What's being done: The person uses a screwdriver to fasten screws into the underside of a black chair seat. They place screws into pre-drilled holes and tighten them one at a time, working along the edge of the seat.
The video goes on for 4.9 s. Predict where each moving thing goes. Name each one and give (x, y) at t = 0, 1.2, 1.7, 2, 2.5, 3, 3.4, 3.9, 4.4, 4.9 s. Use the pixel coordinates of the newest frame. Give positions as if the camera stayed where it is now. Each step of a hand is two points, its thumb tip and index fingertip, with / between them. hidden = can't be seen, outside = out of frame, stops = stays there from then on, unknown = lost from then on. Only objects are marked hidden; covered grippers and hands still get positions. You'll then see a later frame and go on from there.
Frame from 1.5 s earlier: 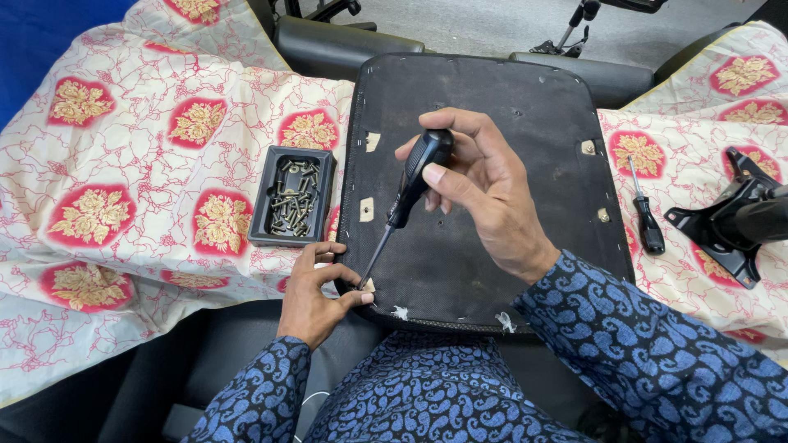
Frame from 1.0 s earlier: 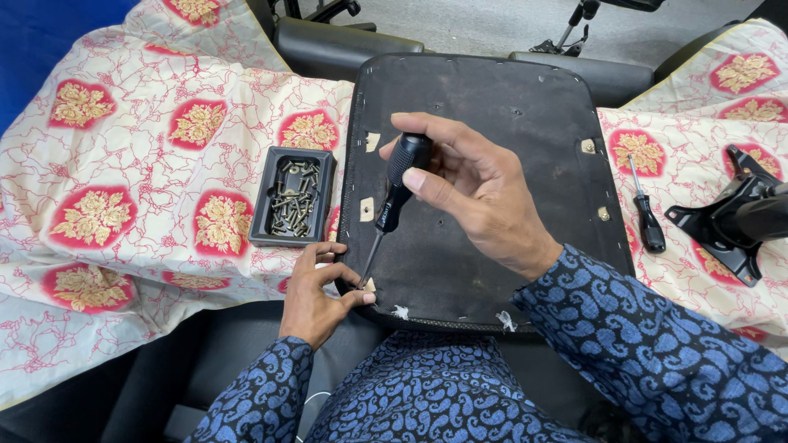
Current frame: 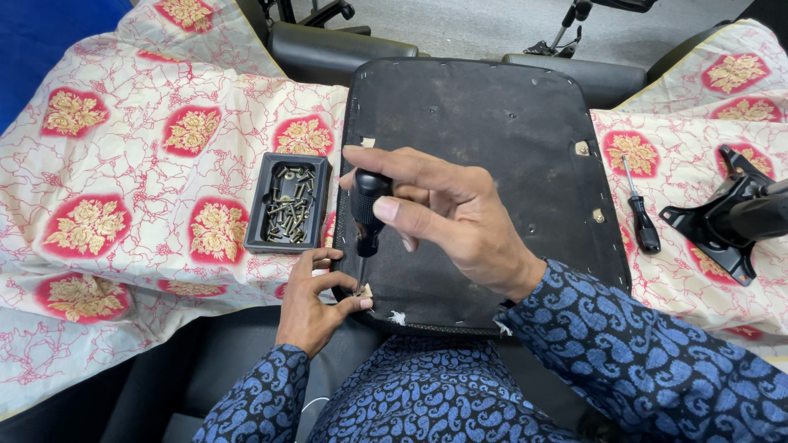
large black-handled flathead screwdriver: (367, 231) (353, 233) (357, 237) (360, 239) (356, 240) (358, 241) (362, 245) (362, 246) (358, 248) (362, 240)
left hand: (367, 306)/(356, 290) (369, 306)/(353, 285) (369, 303)/(351, 273) (369, 304)/(347, 266) (369, 305)/(346, 267) (369, 305)/(346, 265) (371, 305)/(346, 265) (371, 305)/(348, 266) stops
right hand: (391, 217)/(364, 166) (375, 215)/(346, 180) (383, 209)/(352, 187) (357, 205)/(337, 177) (362, 212)/(332, 178) (354, 215)/(341, 189) (351, 226)/(340, 188) (347, 226)/(336, 181) (349, 226)/(337, 193) (357, 216)/(339, 171)

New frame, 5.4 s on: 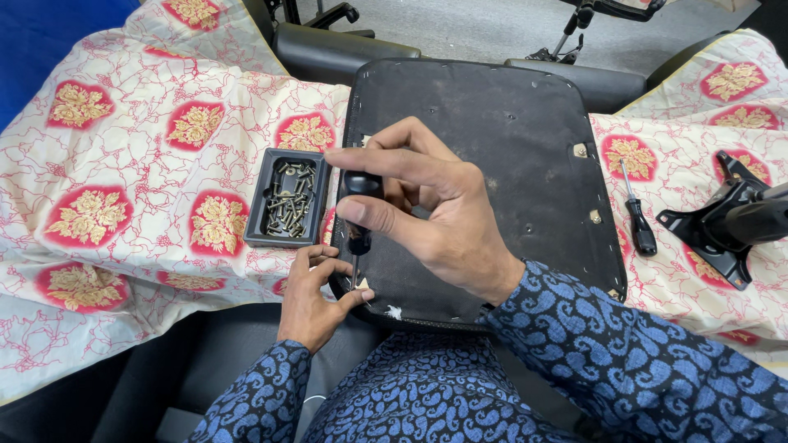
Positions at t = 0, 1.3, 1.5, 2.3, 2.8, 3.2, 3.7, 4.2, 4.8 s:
right hand: (351, 210)/(339, 164) (351, 193)/(337, 158) (365, 187)/(341, 144) (347, 212)/(342, 177) (348, 202)/(334, 162) (355, 203)/(334, 163) (349, 191)/(332, 158) (351, 201)/(337, 165) (346, 204)/(332, 149)

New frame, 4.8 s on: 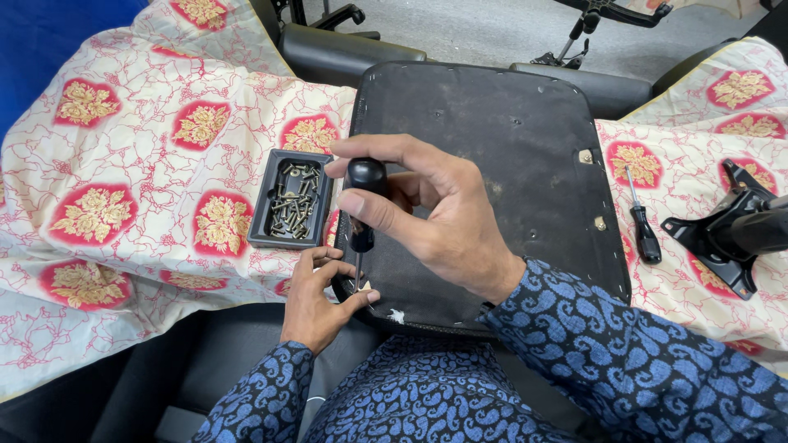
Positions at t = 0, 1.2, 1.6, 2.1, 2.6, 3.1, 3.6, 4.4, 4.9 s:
large black-handled flathead screwdriver: (362, 229) (352, 233) (355, 232) (443, 173) (468, 209) (459, 210) stops
left hand: (374, 298)/(352, 278) (373, 301)/(352, 277) (374, 301)/(353, 278) (373, 299)/(357, 287) (366, 301)/(359, 284) (365, 302)/(353, 288) (362, 306)/(345, 281) stops
right hand: (356, 205)/(342, 150) (367, 206)/(347, 165) (373, 189)/(350, 155) (500, 107)/(501, 88) (521, 192)/(527, 192) (428, 220)/(430, 215) (354, 298)/(358, 290) (360, 299)/(361, 293) (362, 308)/(354, 307)

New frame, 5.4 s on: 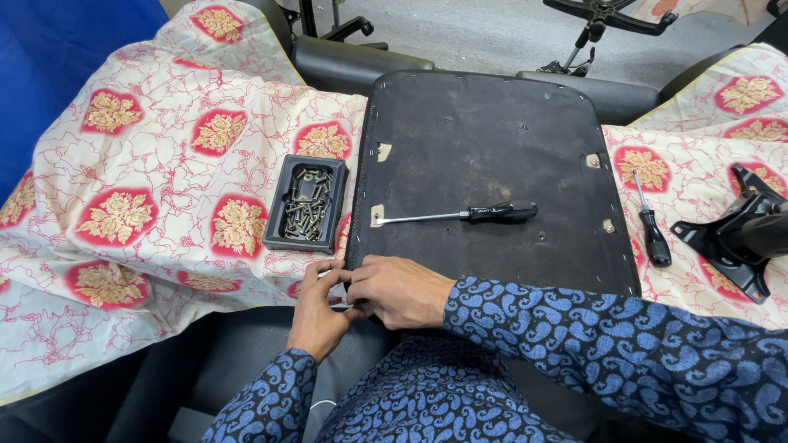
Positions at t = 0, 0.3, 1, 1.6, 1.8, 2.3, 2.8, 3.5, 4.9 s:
right hand: (369, 317)/(358, 306) (366, 317)/(357, 307) (367, 303)/(360, 291) (369, 310)/(359, 303) (366, 307)/(359, 295) (366, 300)/(362, 287) (367, 300)/(367, 291) (370, 312)/(361, 301) (370, 310)/(362, 304)

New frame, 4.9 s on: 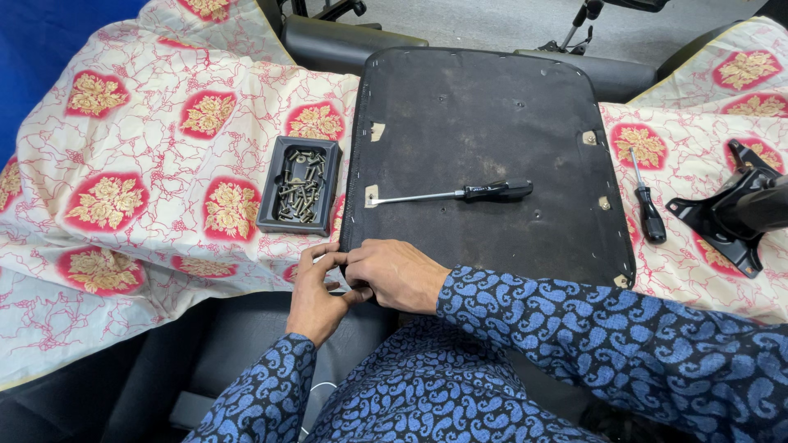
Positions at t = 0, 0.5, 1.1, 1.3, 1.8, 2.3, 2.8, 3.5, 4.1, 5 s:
left hand: (367, 294)/(351, 261) (366, 294)/(351, 262) (363, 293)/(351, 261) (368, 294)/(353, 264) (368, 294)/(352, 262) (363, 292)/(353, 261) (363, 291)/(352, 261) (363, 290)/(354, 263) (370, 284)/(351, 285) (362, 283)/(350, 276)
right hand: (366, 293)/(358, 287) (366, 295)/(363, 290) (365, 298)/(359, 290) (366, 290)/(359, 277) (363, 285)/(360, 277) (359, 292)/(349, 280) (363, 291)/(349, 283) (364, 292)/(347, 289) (384, 265)/(376, 261) (392, 254)/(386, 250)

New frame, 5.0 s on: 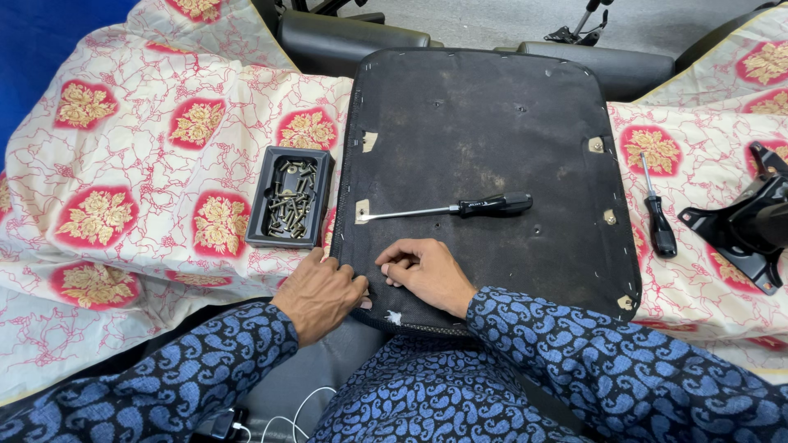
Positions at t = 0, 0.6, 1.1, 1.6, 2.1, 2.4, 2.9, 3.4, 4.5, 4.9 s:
large black-handled flathead screwdriver: (457, 209) (457, 209) (457, 209) (457, 209) (457, 209) (457, 209) (467, 211) (576, 197) (708, 163) (750, 172)
left hand: (356, 298)/(345, 290) (356, 292)/(339, 295) (372, 274)/(385, 292) (315, 214)/(313, 216) (287, 196)/(274, 200) (302, 185)/(295, 182) (423, 218)/(415, 204) (507, 188)/(494, 187) (564, 213)/(562, 214) (591, 236)/(591, 232)
right hand: (387, 268)/(381, 263) (386, 269)/(379, 264) (388, 267)/(378, 260) (379, 261)/(375, 262) (367, 252)/(363, 253) (381, 249)/(377, 241) (485, 224)/(483, 203) (621, 189)/(647, 183) (742, 133)/outside (777, 137)/outside

